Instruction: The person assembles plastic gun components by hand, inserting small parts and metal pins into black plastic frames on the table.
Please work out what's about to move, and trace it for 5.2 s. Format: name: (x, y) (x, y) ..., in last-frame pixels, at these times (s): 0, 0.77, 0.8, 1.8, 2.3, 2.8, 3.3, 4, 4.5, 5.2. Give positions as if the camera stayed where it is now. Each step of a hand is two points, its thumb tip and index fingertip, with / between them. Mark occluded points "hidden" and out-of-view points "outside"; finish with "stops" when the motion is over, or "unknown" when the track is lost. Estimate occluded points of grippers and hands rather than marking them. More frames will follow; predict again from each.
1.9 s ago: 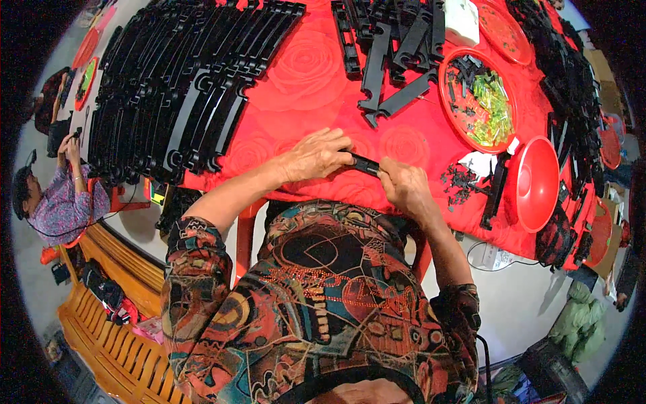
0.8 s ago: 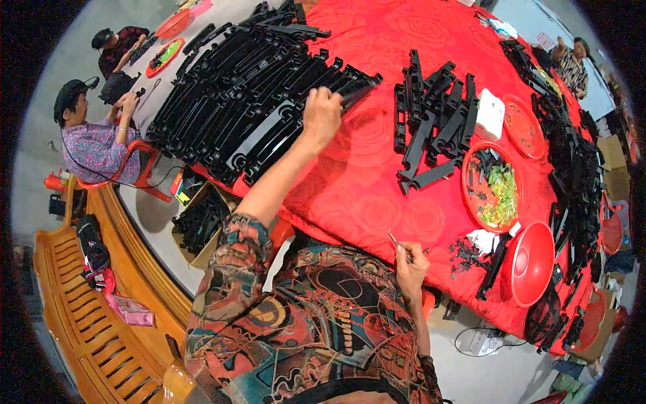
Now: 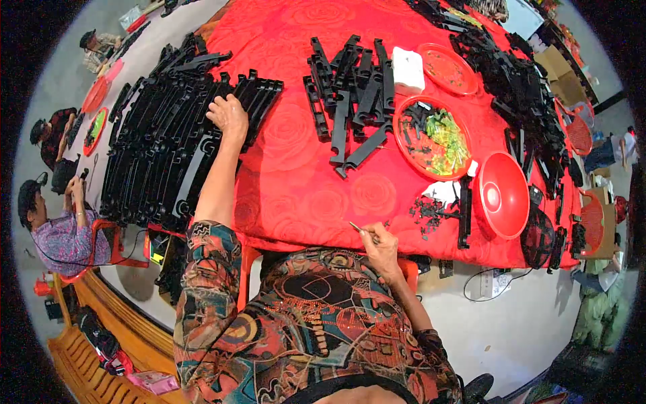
thin metal hand tool: (359, 229) (350, 215) (350, 215) (343, 217) stops
left hand: (233, 105)/(228, 101) (322, 166)/(313, 169) (322, 166)/(313, 169) (320, 167)/(315, 167) (319, 164)/(314, 167) (317, 164)/(313, 165) (320, 163)/(314, 165) stops
right hand: (363, 232)/(365, 231) (354, 216)/(357, 216) (354, 216)/(356, 216) (347, 219)/(350, 218) (346, 218)/(351, 219) (346, 218)/(349, 217) (346, 218)/(351, 217) (346, 219)/(350, 220) stops

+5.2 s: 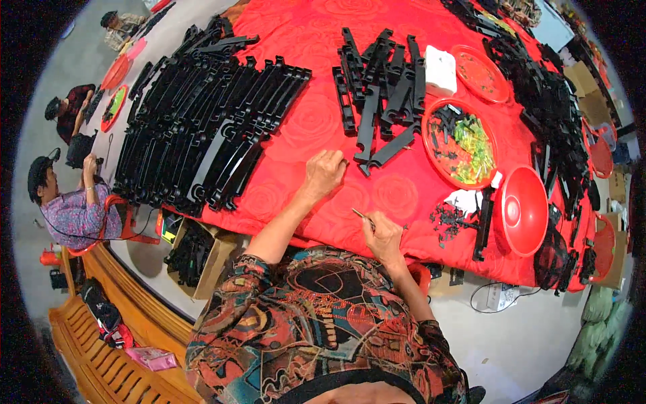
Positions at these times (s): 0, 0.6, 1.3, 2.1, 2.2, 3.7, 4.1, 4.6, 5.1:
long black plastic frame: (367, 119) (367, 119) (367, 119) (367, 119) (367, 119) (366, 116) (345, 128) (360, 193) (366, 188)
thin metal hand tool: (361, 215) (361, 215) (362, 216) (359, 216) (360, 216) (362, 217) (361, 215) (427, 201) (479, 169)
left hand: (345, 161)/(338, 161) (347, 159)/(337, 161) (345, 161)/(338, 161) (343, 161)/(337, 161) (343, 162)/(337, 161) (367, 143)/(355, 137) (329, 155)/(328, 147) (331, 197)/(333, 186) (346, 191)/(342, 172)
right hand: (366, 220)/(371, 222) (365, 219)/(370, 220) (364, 218)/(370, 220) (363, 219)/(368, 220) (363, 219)/(368, 220) (363, 219)/(368, 220) (364, 219)/(369, 219) (424, 207)/(422, 203) (468, 168)/(468, 174)

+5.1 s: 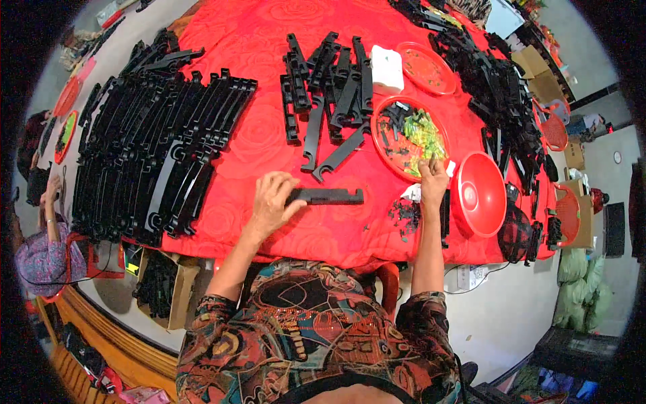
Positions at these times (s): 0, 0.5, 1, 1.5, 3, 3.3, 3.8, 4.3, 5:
long black plastic frame: (322, 196) (319, 204) (327, 210) (331, 201) (340, 214) (337, 206) (334, 214) stops
thin metal hand tool: (432, 162) (416, 147) (423, 133) hidden (391, 210) (388, 210) (384, 207) (349, 214) (347, 214)
small yellow-green strip: hidden hidden hidden hidden (371, 209) (370, 210) (365, 212) (334, 212) (334, 216)
left hand: (302, 201)/(296, 183) (306, 198)/(300, 191) (309, 218)/(309, 202) (311, 210)/(322, 200) (322, 224)/(323, 209) (321, 204)/(319, 194) (320, 211)/(317, 204) (310, 215)/(306, 210) (320, 221)/(321, 213)
right hand: (421, 162)/(422, 168) (413, 151)/(418, 148) (419, 137)/(423, 137) (412, 134)/(417, 129) (381, 214)/(385, 212) (379, 216)/(384, 214) (376, 211)/(379, 210) (345, 214)/(348, 211) (348, 214)/(349, 212)

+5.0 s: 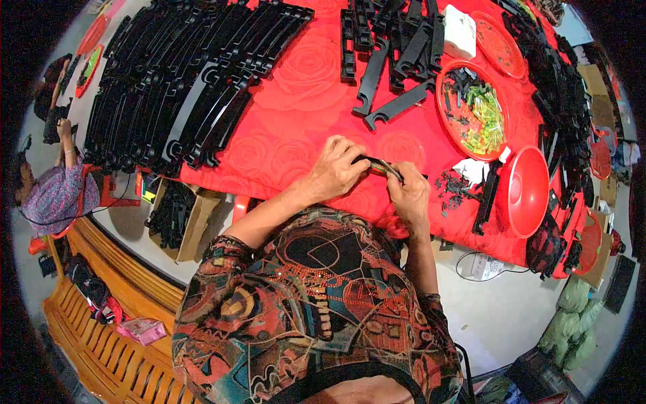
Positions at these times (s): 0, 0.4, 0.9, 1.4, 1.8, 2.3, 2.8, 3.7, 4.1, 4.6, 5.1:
thin metal hand tool: (393, 171) (388, 171) (386, 175) (410, 177) (414, 173) (423, 180) (401, 167) (399, 172) (396, 173) (463, 107) hidden
left hand: (361, 172)/(365, 164) (361, 171)/(368, 166) (364, 172)/(371, 166) (364, 172)/(370, 167) (367, 172)/(372, 167) (363, 174)/(372, 166) (365, 171)/(370, 166) (362, 172)/(371, 167) (364, 172)/(372, 166) (364, 167)/(375, 163) (372, 170)/(379, 160)
right hand: (394, 172)/(395, 170) (391, 176)/(393, 171) (390, 181)/(389, 173) (408, 181)/(408, 168) (416, 178)/(417, 163) (426, 188)/(414, 161) (397, 164)/(395, 161) (393, 172)/(398, 171) (390, 171)/(396, 172) (458, 106)/(458, 108) (446, 100)/(454, 104)

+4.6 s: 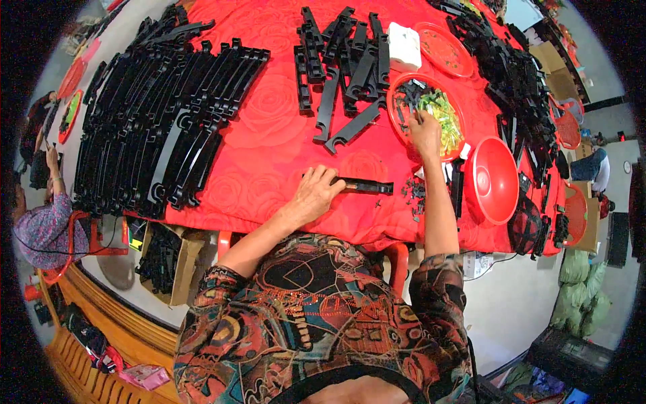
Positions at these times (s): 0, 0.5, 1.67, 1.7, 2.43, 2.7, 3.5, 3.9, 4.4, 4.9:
thin metal hand tool: (416, 116) hidden (384, 198) (384, 198) (380, 184) (376, 185) (370, 183) (363, 183) stops
small black plastic insert: hidden hidden (359, 203) (360, 203) (350, 185) (349, 189) (349, 188) (347, 189) (345, 187) (350, 185)
left hand: (332, 190)/(341, 184) (339, 191)/(344, 180) (349, 203)/(345, 204) (349, 203)/(345, 204) (322, 192)/(324, 174) (321, 194)/(325, 177) (340, 187)/(331, 177) stops
right hand: (411, 116)/(412, 118) (400, 113)/(408, 115) (367, 203)/(371, 204) (367, 203)/(371, 206) (366, 184)/(372, 188) (362, 186)/(369, 192) (357, 186)/(369, 188) (355, 185)/(365, 188) (352, 184)/(361, 187) (359, 186)/(365, 188)

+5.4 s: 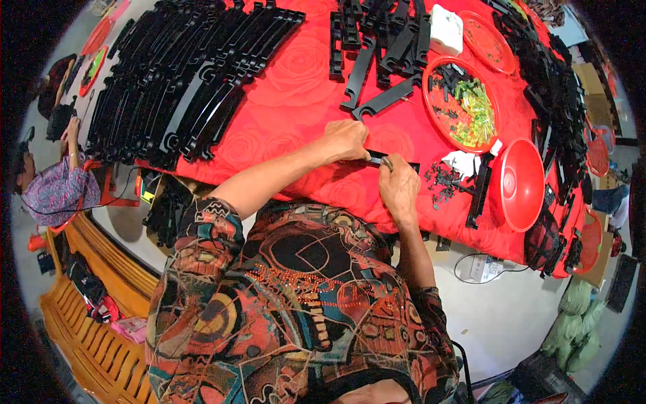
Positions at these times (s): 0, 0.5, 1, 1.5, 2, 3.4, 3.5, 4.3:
thin metal hand tool: (387, 163) (411, 166) (404, 167) (403, 166) (403, 166) (385, 157) (385, 158) (382, 162)
right hand: (385, 163)/(389, 166) (407, 157)/(404, 159) (400, 160)/(403, 162) (399, 161)/(401, 163) (399, 160)/(401, 162) (378, 155)/(382, 156) (378, 155)/(382, 156) (375, 161)/(379, 160)

